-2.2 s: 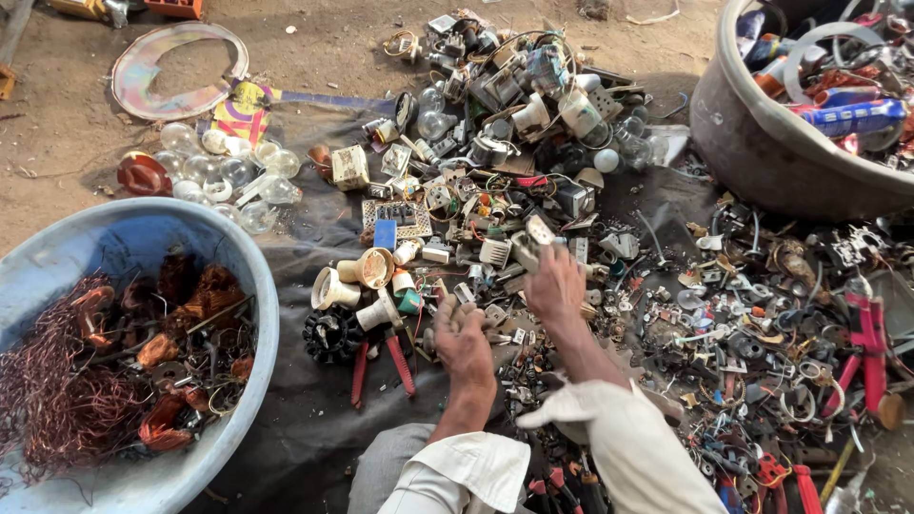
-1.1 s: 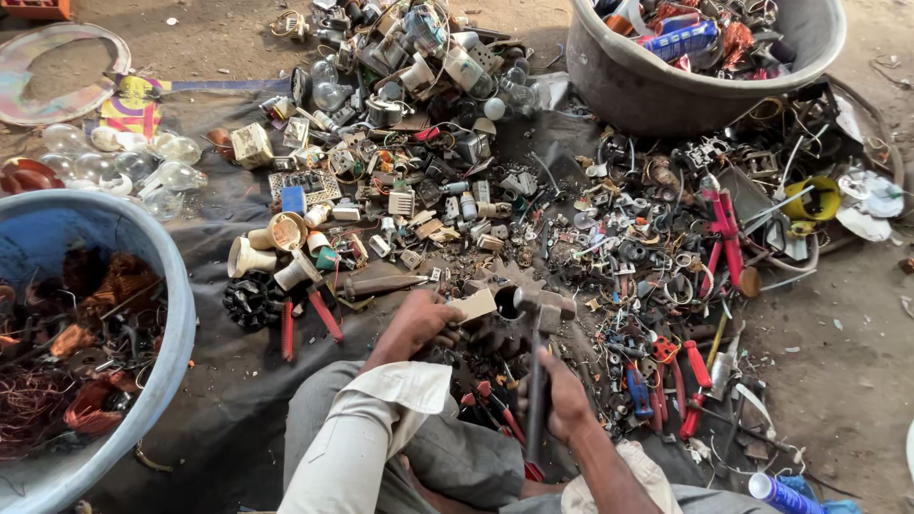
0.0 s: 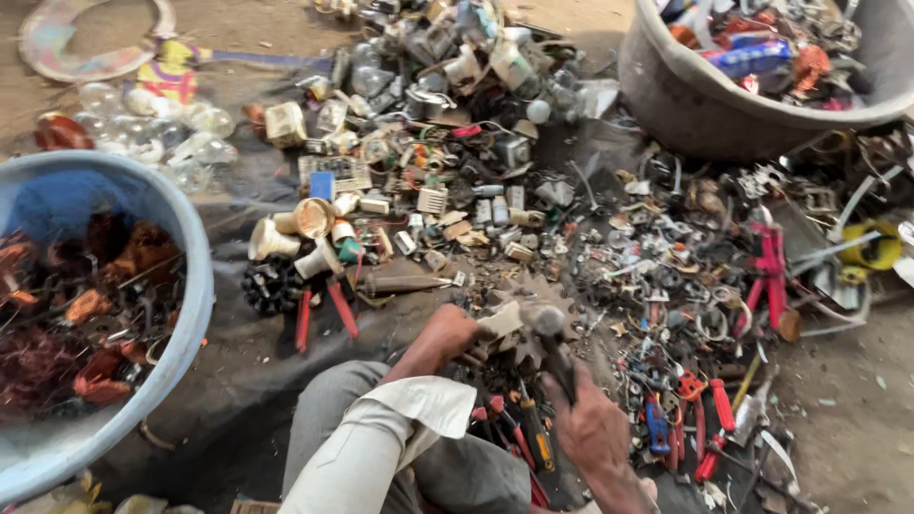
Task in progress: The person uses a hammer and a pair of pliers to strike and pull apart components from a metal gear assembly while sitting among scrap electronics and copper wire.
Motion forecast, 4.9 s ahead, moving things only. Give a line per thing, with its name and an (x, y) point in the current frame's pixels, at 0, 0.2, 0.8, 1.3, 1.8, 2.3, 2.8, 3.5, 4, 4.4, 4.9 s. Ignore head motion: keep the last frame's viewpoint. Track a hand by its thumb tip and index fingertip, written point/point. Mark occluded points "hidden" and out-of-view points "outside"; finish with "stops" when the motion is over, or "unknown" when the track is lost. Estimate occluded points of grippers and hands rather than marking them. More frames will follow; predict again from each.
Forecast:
metal hammer: (554, 354) (593, 368) (604, 353) (560, 362) (560, 363) (562, 362) (567, 353) (546, 348) (555, 343) (561, 357) (558, 355)
beige plastic socket casing: (501, 320) (503, 318) (465, 314) (452, 309) (439, 303) (426, 298) stops
socket insert with metal terminals: hidden hidden hidden hidden hidden (521, 300) (498, 315) (494, 317) (500, 317) (505, 308) (502, 305)
left hand: (495, 332)/(490, 338) (492, 329)/(488, 337) (458, 321)/(447, 322) (460, 256)/(458, 255) (467, 256)/(473, 245) (521, 309)/(520, 305) (491, 315)/(487, 313) (493, 328)/(482, 303) (497, 332)/(490, 319) (516, 328)/(500, 309) (486, 327)/(500, 310)
right hand: (550, 376)/(573, 353) (573, 389)/(597, 374) (584, 385)/(596, 367) (551, 384)/(546, 394) (551, 380)/(545, 389) (551, 378)/(546, 389) (553, 381)/(553, 375) (539, 376)/(552, 361) (549, 380)/(557, 353) (553, 376)/(546, 382) (548, 374)/(542, 375)

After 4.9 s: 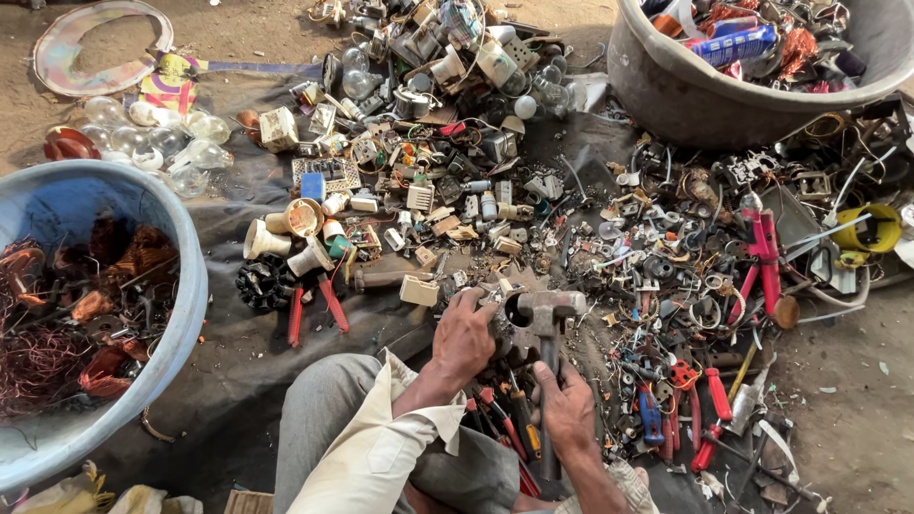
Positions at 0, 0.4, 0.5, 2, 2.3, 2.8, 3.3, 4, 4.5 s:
metal hammer: (548, 347) (534, 348) (536, 345) (554, 365) stops
beige plastic socket casing: (418, 291) (418, 291) (418, 291) (418, 291) (429, 293) (434, 300) (454, 309) (451, 268) (463, 290)
left hand: (479, 321)/(493, 305) (482, 322)/(490, 308) (483, 325)/(492, 304) (472, 303)/(478, 280) (409, 273)/(410, 264) (458, 301)/(415, 311) (450, 317)/(447, 301) (456, 279)/(444, 273) (460, 304)/(446, 275)
right hand: (539, 366)/(535, 368) (528, 375)/(543, 363) (529, 373)/(544, 359) (545, 381)/(539, 385) (536, 389)/(549, 390) (531, 385)/(545, 388) (533, 384)/(540, 389) (543, 369)/(541, 379) (540, 369)/(540, 380)

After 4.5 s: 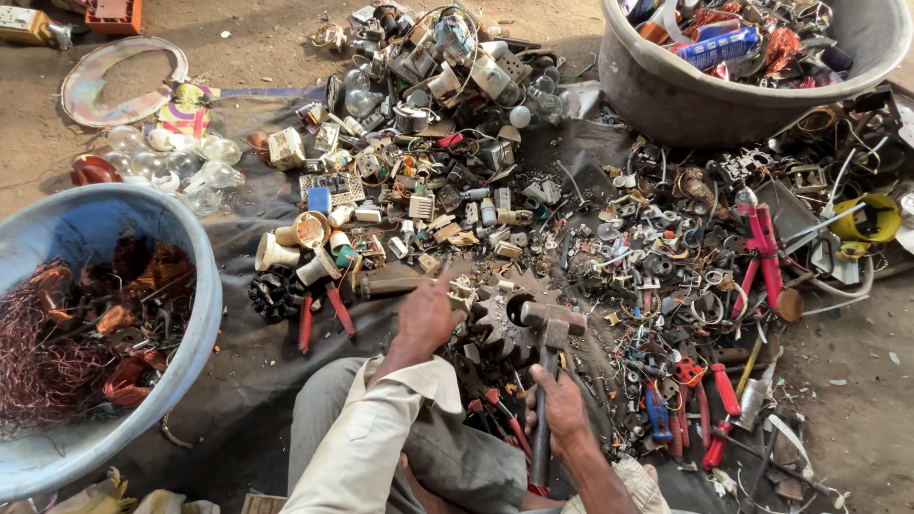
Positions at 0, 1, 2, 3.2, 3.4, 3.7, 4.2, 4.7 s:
metal hammer: (548, 363) (547, 357) (522, 326) (524, 310) (561, 324) (579, 348) (579, 357) (588, 356)
beige plastic socket casing: (460, 294) (487, 302) (489, 309) (476, 308) (454, 294) (453, 306) (446, 298) (446, 298)
left hand: (457, 307)/(444, 280) (491, 318)/(484, 273) (486, 323)/(479, 303) (480, 322)/(471, 302) (460, 305)/(451, 288) (462, 318)/(455, 298) (529, 313)/(518, 321) (508, 294)/(506, 293)
right hand: (537, 367)/(537, 378) (533, 366)/(535, 380) (536, 364)/(557, 334) (548, 362)/(565, 331) (574, 351)/(565, 343) (574, 361)/(572, 363) (561, 374)/(585, 377) (564, 361)/(589, 356)

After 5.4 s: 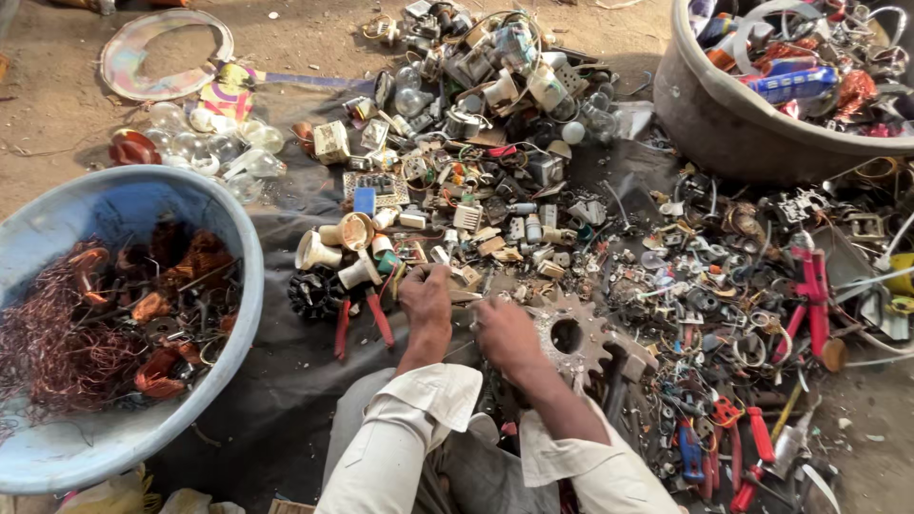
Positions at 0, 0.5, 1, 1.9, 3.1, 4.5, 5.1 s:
metal hammer: (617, 393) (617, 393) (617, 393) (615, 382) (578, 359) (577, 367) (602, 394)
small dark electrical component: hidden hidden hidden (525, 315) (515, 305) (518, 303) (557, 334)
left hand: (440, 267)/(443, 267) (442, 261)/(446, 264) (450, 265)/(453, 266) (528, 323)/(526, 319) (505, 296)/(506, 294) (506, 301)/(509, 300) (552, 334)/(552, 330)
right hand: (485, 319)/(480, 309) (493, 279)/(491, 257) (533, 257)/(531, 259) (602, 397)/(618, 395) (575, 396)/(592, 367) (572, 411)/(579, 392) (599, 408)/(616, 389)

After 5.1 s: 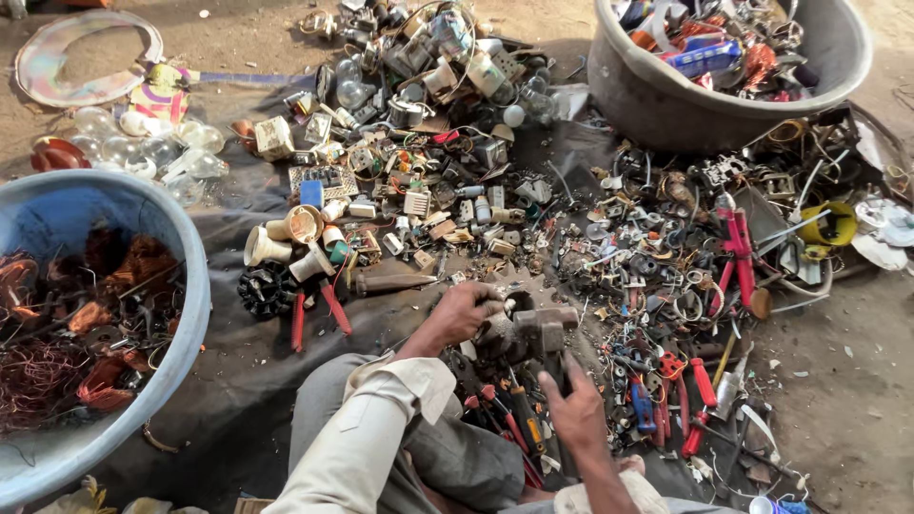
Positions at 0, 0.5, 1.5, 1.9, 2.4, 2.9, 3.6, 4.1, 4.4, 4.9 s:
metal hammer: (551, 357) (556, 325) stops
small dark electrical component: (507, 306) (529, 348) (533, 344) (532, 347) (528, 346) (532, 348) (535, 344) (536, 346) (537, 347) hidden
left hand: (502, 306)/(503, 303) (523, 342)/(524, 360) (526, 327)/(531, 351) (532, 334)/(536, 352) (529, 333)/(524, 350) (533, 335)/(534, 353) (533, 336)/(532, 354) (529, 333)/(532, 350) (510, 303)/(510, 305) (464, 253)/(466, 246)
right hand: (549, 370)/(564, 351) (536, 359)/(533, 342) (539, 357)/(538, 342) (537, 358)/(533, 346) (544, 356)/(541, 342) (542, 352)/(537, 345) (547, 349)/(538, 345) (554, 346)/(546, 335) (557, 347)/(550, 336) (579, 248)/(581, 236)

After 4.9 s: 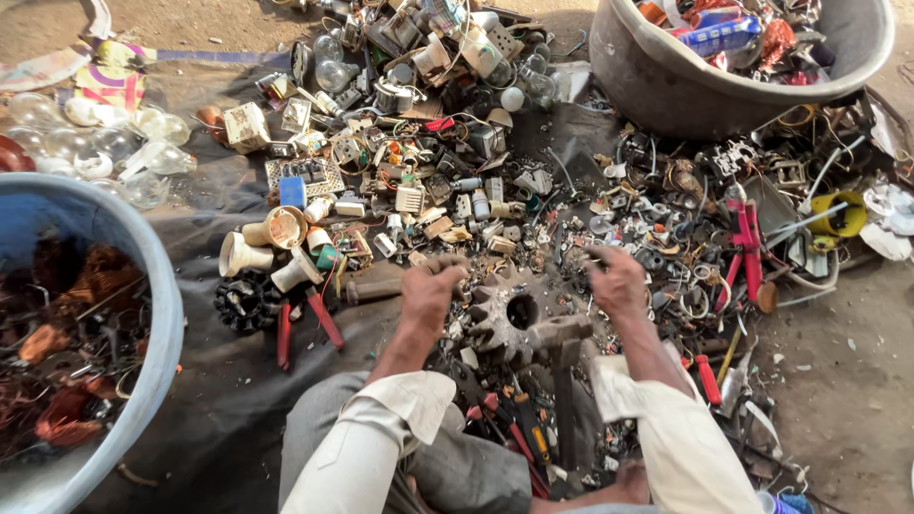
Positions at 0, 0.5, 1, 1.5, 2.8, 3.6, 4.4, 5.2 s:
small metal contact with wire: hidden (571, 262) (525, 308) (546, 354) (535, 337) (534, 338) (536, 339) hidden
left hand: (463, 272)/(465, 263) (474, 281)/(475, 269) (518, 320)/(525, 298) (541, 347)/(545, 352) (536, 329)/(530, 351) (534, 327)/(529, 349) (532, 325)/(533, 346) (444, 295)/(454, 285)
right hand: (584, 262)/(586, 248) (567, 266)/(570, 257) (540, 321)/(534, 307) (553, 358)/(552, 355) (543, 350)/(540, 342) (545, 352)/(539, 343) (542, 348)/(539, 337) (323, 357)/(316, 333)

